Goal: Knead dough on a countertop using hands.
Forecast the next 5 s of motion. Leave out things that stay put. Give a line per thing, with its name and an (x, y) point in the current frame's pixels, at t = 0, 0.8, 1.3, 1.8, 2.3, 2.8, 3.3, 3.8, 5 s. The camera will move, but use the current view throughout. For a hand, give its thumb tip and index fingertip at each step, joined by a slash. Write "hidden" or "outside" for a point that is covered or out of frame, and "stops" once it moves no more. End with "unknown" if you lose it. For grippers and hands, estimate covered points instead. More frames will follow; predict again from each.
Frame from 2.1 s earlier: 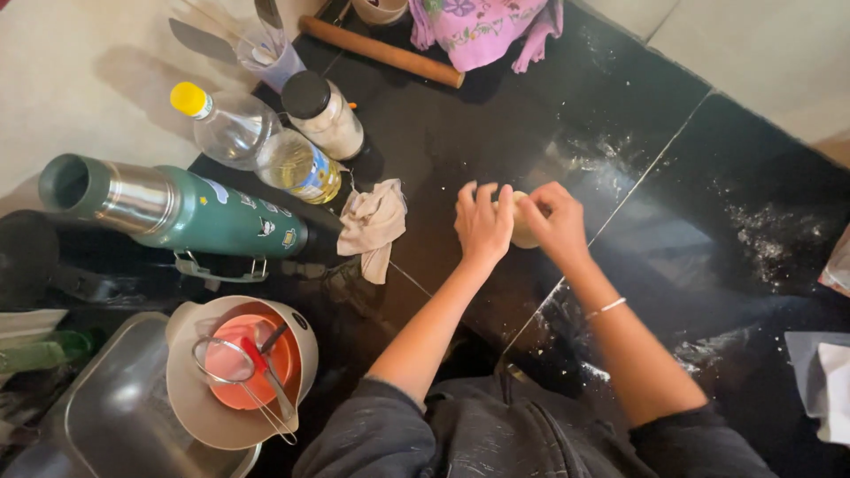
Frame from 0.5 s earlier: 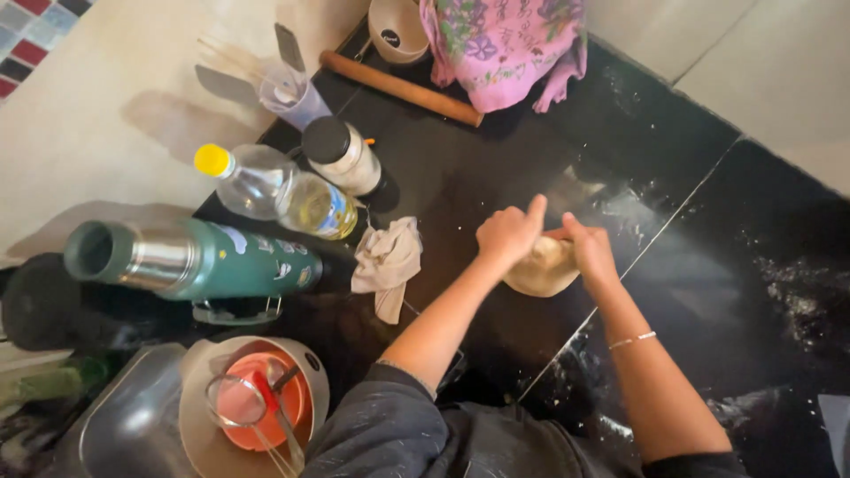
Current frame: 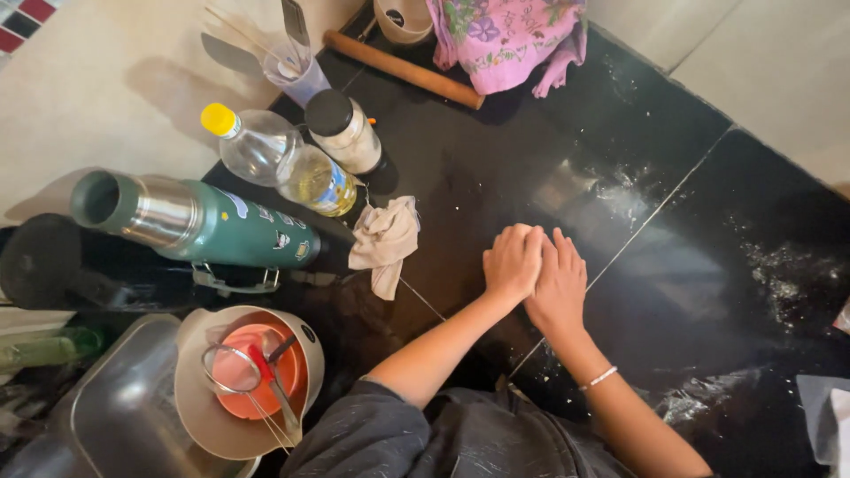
ball of pale dough: (538, 256) (531, 261) (534, 204) (532, 258) (537, 265) (538, 259) (549, 212) (531, 242) (539, 217)
left hand: (539, 230)/(536, 240) (529, 218)/(533, 205) (543, 144)/(537, 164) (555, 221)/(542, 243) (543, 252)/(535, 269) (550, 217)/(540, 234) (568, 152)/(557, 174) (550, 235)/(536, 247) (563, 165)/(551, 176)
right hand: (526, 272)/(542, 238) (549, 228)/(539, 212) (560, 146)/(553, 167) (563, 222)/(556, 249) (551, 261)/(550, 284) (554, 225)/(557, 250) (587, 155)/(582, 177) (548, 243)/(552, 255) (576, 171)/(570, 190)

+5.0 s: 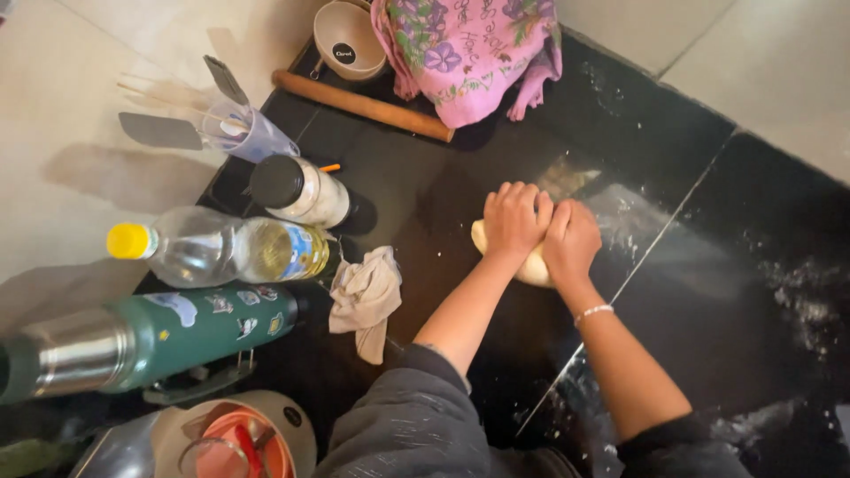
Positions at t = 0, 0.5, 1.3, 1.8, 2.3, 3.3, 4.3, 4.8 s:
ball of pale dough: (526, 255) (512, 310) (520, 269) (533, 269) (532, 259) (530, 238) (539, 303) (531, 264)
left hand: (545, 195)/(533, 207) (523, 304)/(512, 308) (535, 213)/(530, 223) (550, 185)/(531, 186) (559, 275)/(547, 293) (549, 177)/(542, 167) (546, 300)/(537, 275) (534, 228)/(535, 219)
right hand: (560, 204)/(556, 223) (521, 312)/(528, 314) (555, 225)/(553, 239) (555, 229)/(558, 242) (556, 262)/(544, 256) (546, 211)/(548, 204) (548, 296)/(535, 273) (551, 239)/(544, 238)

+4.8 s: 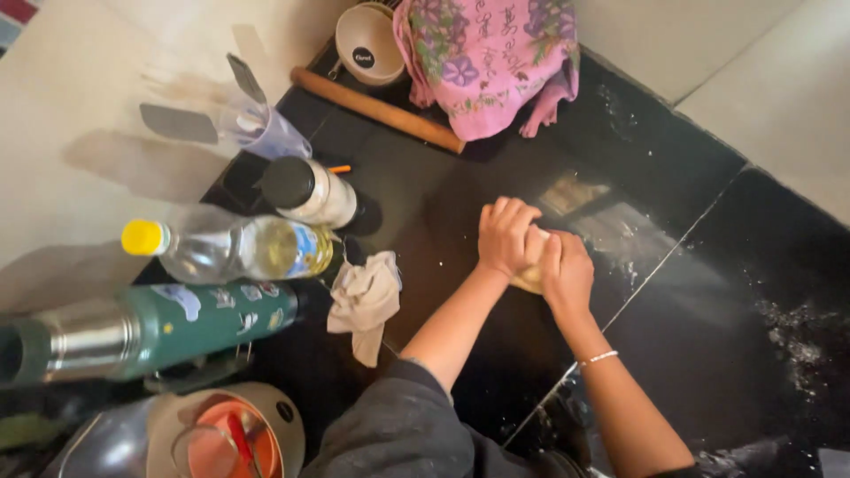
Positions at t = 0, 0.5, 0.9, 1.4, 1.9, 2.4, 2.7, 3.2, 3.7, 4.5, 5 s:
ball of pale dough: (530, 263) (530, 258) (534, 255) (538, 250) (547, 212) (530, 306) (530, 287) (533, 254) (527, 265) (534, 297) (543, 232)
left hand: (536, 227)/(538, 218) (539, 197)/(521, 216) (563, 271)/(542, 272) (597, 199)/(568, 171) (609, 148)/(578, 153) (519, 273)/(521, 284) (530, 277)/(531, 252) (545, 198)/(538, 187) (558, 190)/(550, 231) (536, 264)/(538, 229) (574, 164)/(576, 159)
right hand: (552, 240)/(546, 238) (544, 246)/(549, 263) (541, 304)/(548, 298) (556, 293)/(553, 292) (608, 334)/(606, 323) (542, 289)/(536, 273) (539, 284)/(544, 259) (562, 211)/(564, 201) (578, 245)/(575, 260) (548, 273)/(545, 258) (585, 216)/(583, 231)

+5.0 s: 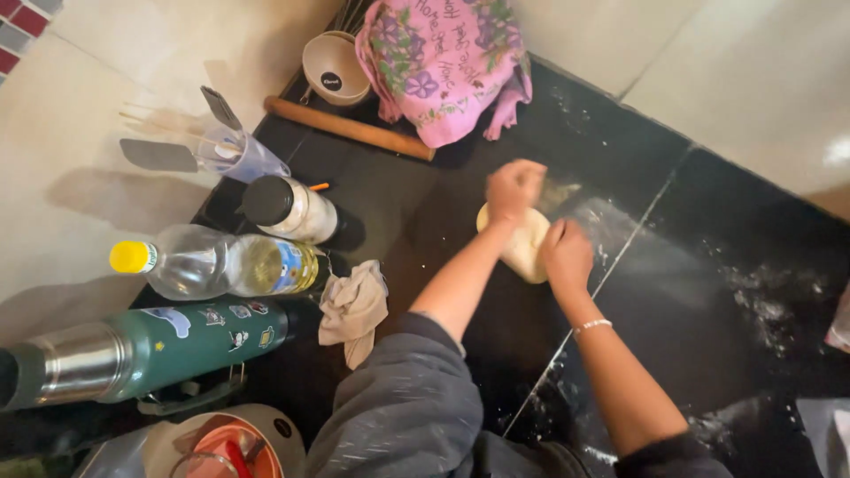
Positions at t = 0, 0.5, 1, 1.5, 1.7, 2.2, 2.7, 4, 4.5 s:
ball of pale dough: (521, 243) (518, 310) (517, 281) (516, 258) (509, 268) (521, 341) (517, 287) (521, 308) (515, 259)
left hand: (540, 175)/(541, 170) (534, 250)/(526, 266) (526, 299)/(530, 262) (506, 176)/(533, 179) (525, 201)/(518, 226) (521, 332)/(521, 301) (540, 251)/(540, 224) (525, 302)/(519, 269) (503, 170)/(527, 184)
right hand: (559, 223)/(559, 238) (538, 261)/(525, 260) (528, 296)/(532, 272) (547, 244)/(551, 259) (540, 283)/(542, 292) (526, 336)/(525, 320) (538, 256)/(549, 256) (526, 304)/(528, 282) (548, 244)/(546, 262)

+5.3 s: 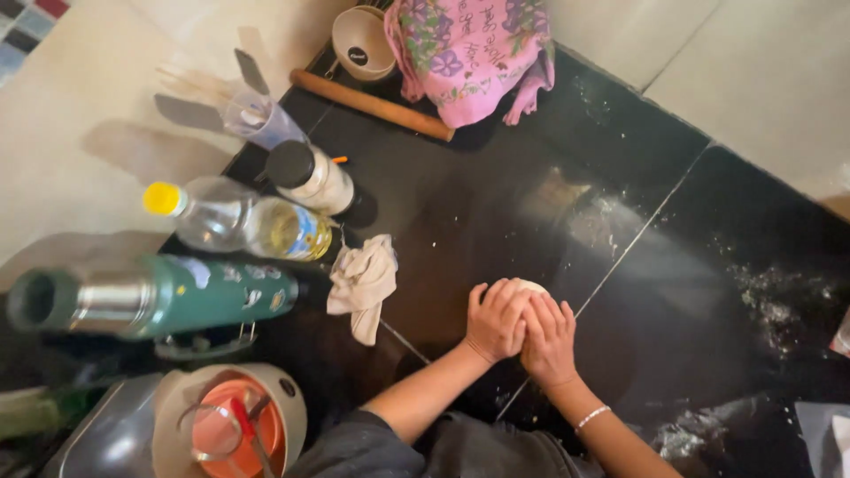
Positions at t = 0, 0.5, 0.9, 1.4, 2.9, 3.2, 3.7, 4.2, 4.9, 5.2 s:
ball of pale dough: (523, 305) (520, 219) (515, 220) (514, 285) (520, 302) (516, 278) (502, 246) (513, 284) (515, 257) (508, 251)
left hand: (525, 321)/(532, 289) (516, 173)/(517, 152) (518, 152)/(524, 184) (517, 273)/(517, 240) (522, 297)/(521, 263) (520, 257)/(516, 219) (508, 163)/(519, 171) (520, 237)/(510, 223) (528, 221)/(519, 186) (512, 171)/(513, 192)
right hand: (521, 327)/(522, 302) (536, 196)/(536, 193) (549, 227)/(545, 241) (519, 285)/(518, 263) (525, 302)/(522, 274) (524, 260)/(526, 233) (538, 235)/(535, 243) (527, 247)/(523, 247) (537, 228)/(533, 224) (543, 242)/(542, 247)

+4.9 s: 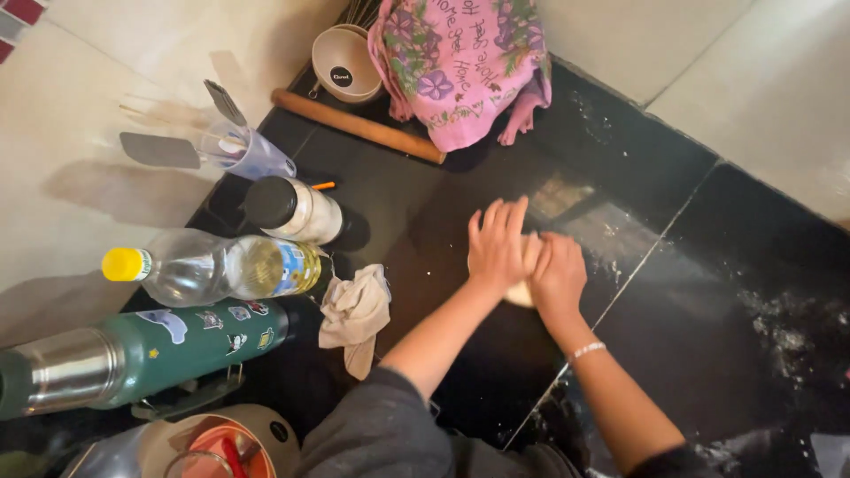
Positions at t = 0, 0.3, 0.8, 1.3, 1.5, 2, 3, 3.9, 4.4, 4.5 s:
ball of pale dough: (521, 274) (513, 264) (518, 272) (524, 281) (529, 254) (512, 289) (525, 277) (487, 296) (511, 311) (513, 306)
left hand: (535, 236)/(525, 199) (518, 182)/(518, 202) (528, 274)/(519, 254) (524, 256)/(517, 218) (530, 208)/(520, 187) (516, 221)/(502, 235) (563, 254)/(543, 210) (516, 358)/(514, 312) (513, 366)/(507, 368) (500, 366)/(496, 382)
right hand: (544, 244)/(540, 239) (551, 256)/(548, 260) (536, 288)/(526, 267) (534, 263)/(532, 245) (548, 218)/(551, 229) (546, 285)/(545, 283) (531, 303)/(551, 301) (481, 289)/(507, 298) (497, 297)/(515, 307) (497, 288)/(513, 296)

